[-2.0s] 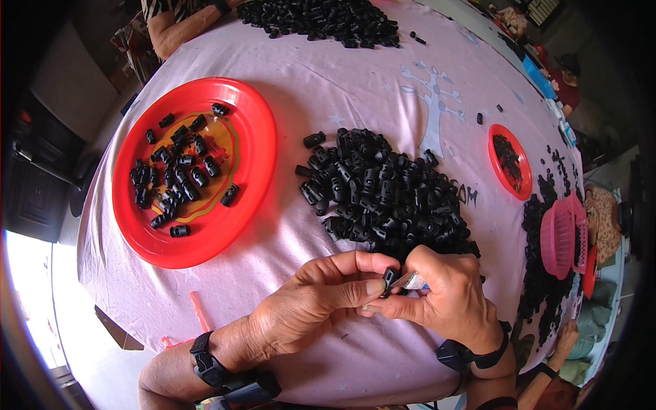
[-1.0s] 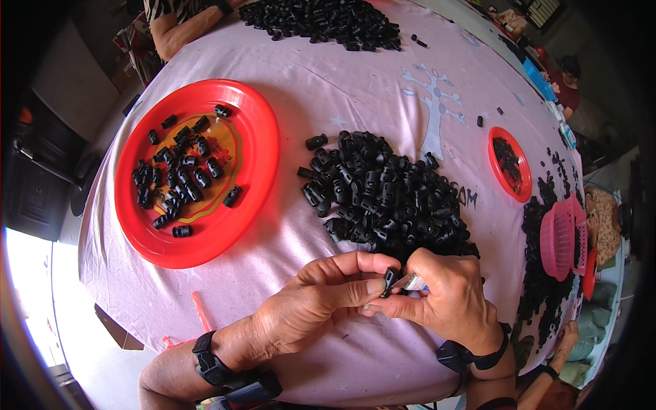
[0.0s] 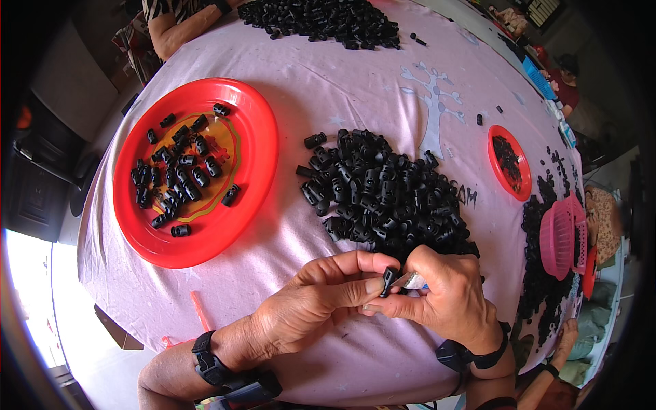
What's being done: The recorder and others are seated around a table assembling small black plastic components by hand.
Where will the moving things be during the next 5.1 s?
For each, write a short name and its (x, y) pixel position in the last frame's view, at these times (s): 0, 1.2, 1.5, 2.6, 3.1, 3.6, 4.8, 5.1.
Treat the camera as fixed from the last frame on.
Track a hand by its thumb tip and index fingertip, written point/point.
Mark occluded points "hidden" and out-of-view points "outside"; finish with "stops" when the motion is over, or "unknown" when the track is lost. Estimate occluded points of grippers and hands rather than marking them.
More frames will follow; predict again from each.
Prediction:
small metal trimming knife: (411, 281) (425, 284) (423, 288) (441, 284) (436, 289) (418, 279) (421, 269) (430, 269)
left hand: (380, 285)/(394, 266) (380, 285)/(398, 272) (381, 290)/(398, 271) (380, 298)/(398, 257) (383, 284)/(393, 261) (384, 282)/(398, 262) (381, 275)/(390, 265) (381, 275)/(392, 269)
right hand: (373, 307)/(413, 280) (403, 297)/(403, 268) (403, 295)/(403, 271) (405, 287)/(416, 267) (398, 298)/(412, 274) (381, 308)/(413, 273) (396, 282)/(404, 271) (404, 280)/(405, 276)

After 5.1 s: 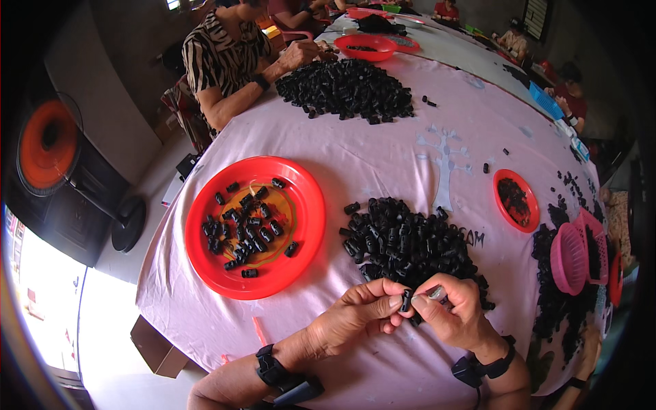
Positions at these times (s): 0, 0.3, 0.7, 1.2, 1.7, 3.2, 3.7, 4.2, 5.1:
small metal trimming knife: (436, 294) (433, 298) (435, 300) (441, 298) (443, 297) (446, 301) (442, 305) (438, 311) (438, 314)
small black plastic component: (406, 300) (407, 299) (406, 298) (403, 304) (405, 307) (407, 315) (405, 310) stops
left hand: (400, 301)/(409, 298) (398, 299)/(405, 295) (397, 299)/(405, 294) (393, 301)/(404, 298) (396, 303)/(410, 300) (398, 308)/(411, 308) (397, 305)/(410, 301) (401, 304)/(413, 298) (399, 319)/(413, 298)
right hand: (415, 303)/(417, 301) (410, 307)/(416, 301) (410, 308)/(414, 301) (414, 306)/(417, 304) (418, 303)/(422, 303) (417, 304)/(415, 299) (413, 316)/(411, 295) (405, 320)/(407, 287) (411, 321)/(407, 291)

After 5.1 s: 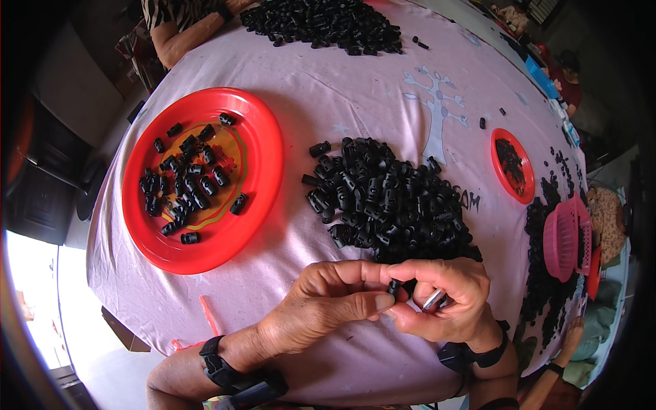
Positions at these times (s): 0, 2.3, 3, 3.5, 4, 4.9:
small metal trimming knife: (434, 300) (439, 304) (441, 289) (443, 282) (440, 287) (483, 269)
small black plastic component: (394, 289) (398, 300) (399, 297) (398, 303) (395, 300) hidden
left hand: (383, 303)/(400, 274) (383, 306)/(400, 280) (387, 294)/(402, 287) (387, 293)/(404, 293) (384, 291)/(401, 287) (163, 196)/(196, 184)
right hand: (397, 305)/(395, 269) (401, 312)/(398, 277) (402, 305)/(396, 281) (406, 291)/(400, 282) (407, 299)/(397, 284) (446, 269)/(446, 257)

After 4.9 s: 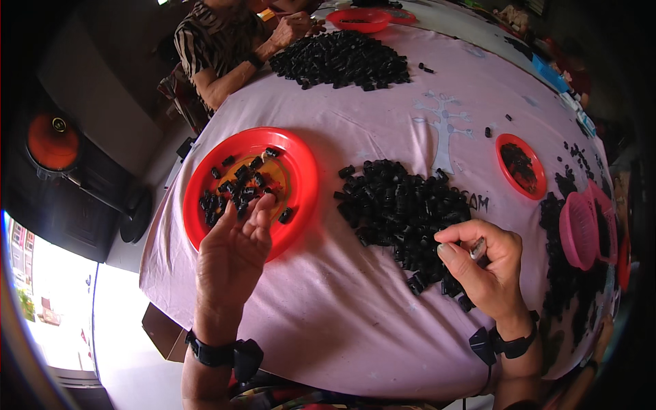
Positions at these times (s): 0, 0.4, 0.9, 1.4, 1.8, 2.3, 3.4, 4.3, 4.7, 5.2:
small metal trimming knife: (478, 248) (490, 256) (471, 268) (444, 266) (445, 274) (421, 248) (411, 280) (422, 277) (428, 275) (429, 274)
small black plastic component: hidden hidden hidden hidden (389, 261) (375, 249) (382, 274) (392, 274) stops
left hand: (231, 204)/(256, 198) (220, 206)/(237, 194) (379, 259)/(392, 239) (379, 273)/(393, 253) (380, 261)/(393, 247) (364, 249)/(383, 233) (376, 267)/(394, 261) (372, 270)/(389, 266) (372, 278)/(392, 271) (376, 283)/(394, 271)
right hand: (446, 250)/(445, 241) (459, 256)/(462, 246) (449, 270)/(453, 257) (426, 272)/(430, 258) (419, 286)/(422, 262) (396, 263)/(400, 248) (385, 286)/(382, 252) (395, 279)/(391, 263) (403, 284)/(396, 265) (404, 284)/(395, 265)

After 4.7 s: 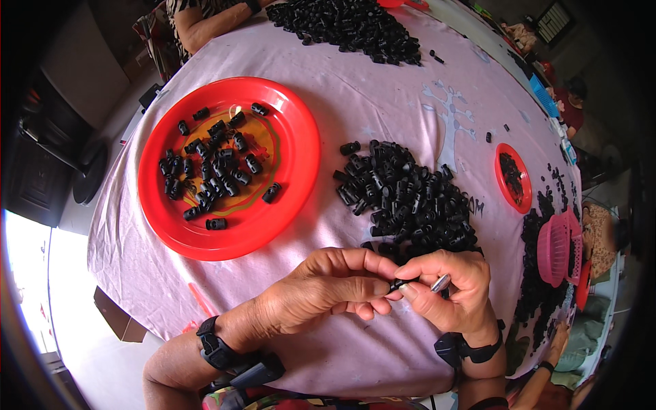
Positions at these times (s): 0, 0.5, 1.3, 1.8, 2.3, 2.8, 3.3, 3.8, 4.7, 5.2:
small black plastic component: (401, 284) (401, 284) (400, 287) (401, 288) (390, 276) (403, 281) (392, 280) (398, 279) (402, 279) (403, 279)
left hand: (380, 284)/(397, 274) (384, 290)/(400, 274) (387, 298)/(401, 275) (385, 298)/(400, 277) (381, 295)/(384, 267) (387, 282)/(398, 272) (381, 263)/(391, 287) (391, 280)/(397, 284) (386, 292)/(401, 271) (384, 288)/(400, 272)

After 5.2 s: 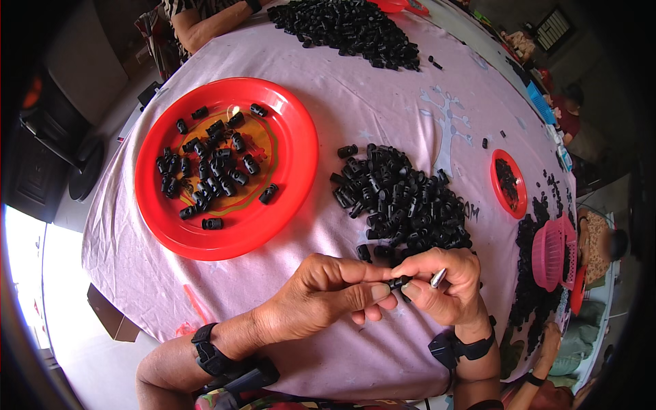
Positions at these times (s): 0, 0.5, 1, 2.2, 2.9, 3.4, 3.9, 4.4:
small metal trimming knife: (438, 278) (439, 270) (470, 262) (433, 271) (439, 274) (438, 272) (445, 276) (442, 280)
small black plastic component: (399, 282) (396, 272) hidden (221, 107) stops
small black plastic component: hidden hidden hidden (395, 265) (398, 274) (394, 269) (399, 272) (402, 277)
left hand: (379, 290)/(395, 275) (379, 285)/(393, 272) (243, 162)/(274, 157) (378, 270)/(377, 258) (386, 282)/(394, 266) (379, 284)/(390, 263) (387, 289)/(399, 265) (388, 286)/(395, 269)
right hand: (405, 286)/(403, 270) (412, 276)/(406, 254) (440, 266)/(439, 248) (406, 277)/(406, 254) (414, 279)/(408, 261) (413, 278)/(409, 258) (417, 280)/(412, 258) (412, 282)/(411, 268)

